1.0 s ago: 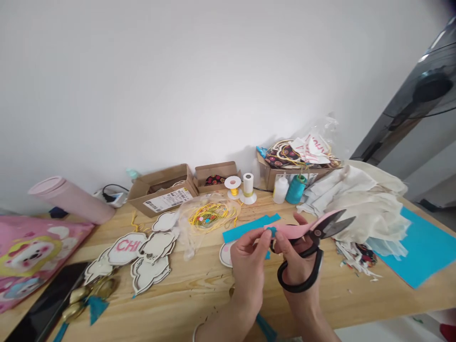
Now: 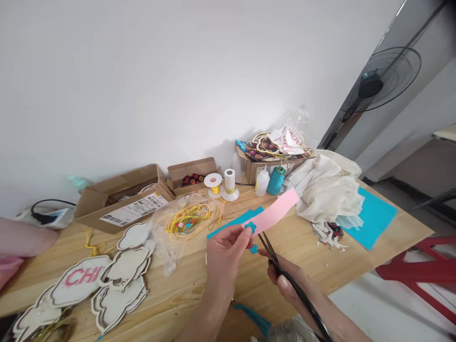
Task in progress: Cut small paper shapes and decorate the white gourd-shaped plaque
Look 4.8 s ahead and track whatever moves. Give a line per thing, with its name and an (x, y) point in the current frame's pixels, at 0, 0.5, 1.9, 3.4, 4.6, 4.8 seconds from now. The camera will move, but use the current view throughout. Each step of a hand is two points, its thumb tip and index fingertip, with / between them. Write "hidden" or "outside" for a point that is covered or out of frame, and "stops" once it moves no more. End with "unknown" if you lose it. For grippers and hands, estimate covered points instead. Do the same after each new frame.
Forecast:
black scissors: (286, 277) (287, 266) (292, 251) (266, 272) (263, 264) (256, 253)
pink paper strip: (274, 212) (278, 218) (278, 223) stops
small blue paper flower with pink backing: (250, 228) (259, 232) (262, 236) (240, 243) (239, 235) (233, 229)
left hand: (253, 227)/(252, 228) (262, 230)/(262, 232) (266, 235)/(262, 236) (241, 243)/(241, 246) (240, 234)/(240, 237) (234, 229)/(235, 228)
right hand: (279, 273)/(258, 252) (275, 260)/(257, 244) (287, 242)/(273, 240) (253, 271)/(241, 267) (249, 258)/(236, 253) (242, 248)/(234, 249)

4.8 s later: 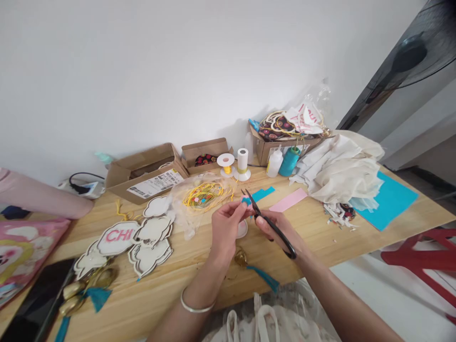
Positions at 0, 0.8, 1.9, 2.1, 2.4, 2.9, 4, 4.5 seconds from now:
black scissors: (268, 223) (262, 231) (263, 229) (263, 229) (263, 230) (263, 230) (265, 233) (273, 214)
small blue paper flower with pink backing: (247, 202) (242, 209) (240, 209) (241, 209) (241, 209) (241, 210) (243, 209) (251, 212)
left hand: (248, 202)/(248, 202) (243, 209)/(242, 209) (241, 210)/(240, 211) (241, 210)/(240, 211) (244, 210)/(243, 213) (242, 211)/(244, 214) (244, 209)/(244, 210) (253, 214)/(253, 214)
right hand: (256, 217)/(247, 220) (248, 227)/(241, 228) (246, 228)/(244, 231) (247, 229)/(244, 230) (251, 229)/(242, 230) (252, 233)/(242, 228) (257, 232)/(247, 225) (252, 212)/(256, 199)

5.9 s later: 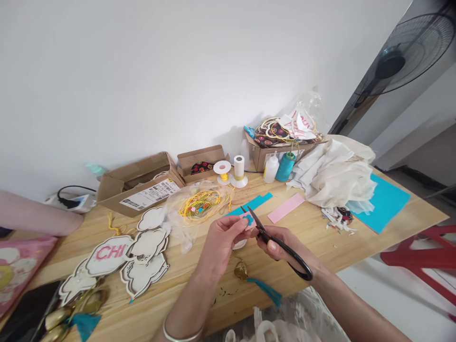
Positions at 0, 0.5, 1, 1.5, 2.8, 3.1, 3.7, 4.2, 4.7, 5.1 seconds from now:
black scissors: (275, 243) (272, 242) (269, 242) (269, 241) (278, 241) (282, 241) (287, 240) (285, 240) (284, 243) (279, 244)
small blue paper flower with pink backing: (249, 219) (250, 221) (250, 219) (250, 220) (254, 223) (256, 225) (258, 225) (255, 227) (252, 230) (248, 229)
left hand: (250, 218)/(250, 221) (252, 219)/(253, 222) (250, 217)/(252, 222) (252, 217)/(253, 222) (255, 220)/(255, 225) (257, 221)/(256, 228) (259, 222)/(259, 228) (255, 224)/(253, 228) (253, 230)/(253, 232) (248, 227)/(247, 233)
right hand: (270, 245)/(252, 245) (268, 242)/(257, 248) (261, 238)/(248, 241) (260, 237)/(256, 245) (266, 240)/(258, 242) (269, 243)/(266, 249) (274, 242)/(270, 248) (271, 241)/(275, 252) (271, 245)/(274, 255) (274, 250)/(263, 242)

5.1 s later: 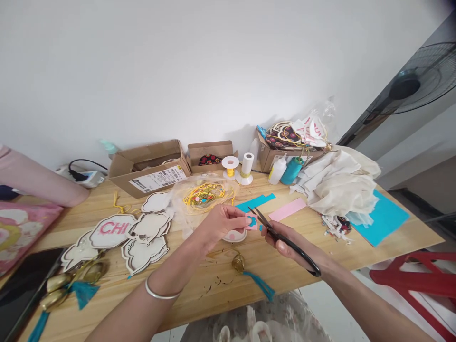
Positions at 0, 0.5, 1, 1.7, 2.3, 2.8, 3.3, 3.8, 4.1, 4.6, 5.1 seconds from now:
black scissors: (281, 239) (279, 220) (281, 221) (282, 241) (280, 235) (280, 234) (279, 233) (279, 233) (282, 232) (286, 231) (291, 230)
small blue paper flower with pink backing: (252, 222) (258, 225) (259, 215) (249, 203) (258, 212) (259, 211) (260, 209) (260, 210) stops
left hand: (252, 221)/(250, 226) (261, 224)/(259, 230) (262, 215)/(261, 216) (250, 203)/(249, 202) (260, 211)/(258, 213) (260, 209)/(259, 212) (262, 208)/(261, 211) (261, 208)/(261, 211) (263, 209)/(261, 210) (263, 209)/(262, 213) (265, 210)/(264, 214)
right hand: (277, 242)/(265, 237) (257, 225)/(258, 209) (260, 214)/(266, 202) (275, 232)/(265, 244) (270, 225)/(267, 239) (269, 227)/(258, 227) (269, 227)/(257, 225) (269, 226)/(259, 227) (270, 226)/(260, 228) (273, 228)/(265, 231) (277, 229)/(269, 234)

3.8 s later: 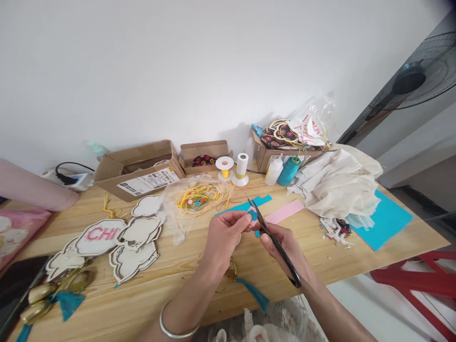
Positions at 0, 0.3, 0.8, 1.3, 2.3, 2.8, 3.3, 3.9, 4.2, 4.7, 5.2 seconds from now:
black scissors: (272, 241) (276, 240) (280, 239) (285, 238) (287, 240) (289, 240) (289, 237) (289, 237) (286, 237) (281, 243) (278, 243)
left hand: (254, 214)/(253, 217) (255, 215)/(253, 216) (255, 215)/(254, 219) (257, 217)/(257, 221) (259, 218)/(259, 224) (258, 220)/(258, 225) (258, 218)/(258, 222) stops
right hand: (261, 235)/(253, 233) (261, 235)/(253, 234) (265, 237)/(258, 238) (269, 238)/(262, 241) (277, 243)/(264, 241) (278, 243)/(266, 243) (275, 243)/(266, 240) (273, 242)/(268, 239) (276, 241)/(263, 238) (279, 241)/(257, 239) (271, 240)/(256, 237)

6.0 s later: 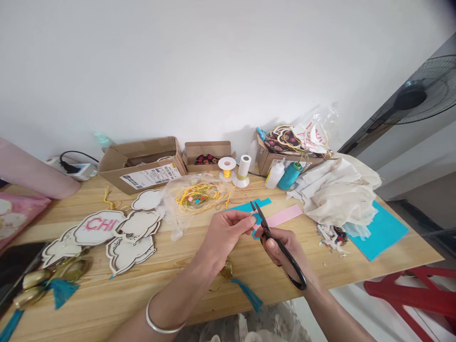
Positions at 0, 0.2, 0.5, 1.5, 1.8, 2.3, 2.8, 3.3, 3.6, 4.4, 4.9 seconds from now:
black scissors: (276, 244) (275, 244) (279, 244) (283, 247) (285, 247) (289, 246) (286, 248) (282, 230) (278, 233) (282, 253) (278, 253)
small blue paper flower with pink backing: (257, 219) (257, 219) (256, 220) (259, 226) (259, 227) (259, 228) (257, 228) (260, 236) (259, 236) (246, 217) (243, 213)
left hand: (259, 218)/(258, 221) (259, 218)/(258, 222) (258, 219)/(257, 223) (259, 224)/(258, 228) (259, 225)/(258, 229) (260, 227)/(261, 233) (256, 226)/(257, 233) (261, 237)/(261, 245) (260, 236)/(260, 241) (249, 214)/(250, 217) (245, 211)/(246, 211)
right hand: (268, 241)/(256, 239) (267, 241)/(256, 240) (267, 241)/(261, 243) (275, 245)/(262, 244) (274, 245)/(265, 245) (275, 247)/(268, 247) (285, 256)/(267, 249) (260, 235)/(261, 217) (261, 232)/(262, 218) (279, 248)/(260, 245) (267, 244)/(257, 252)

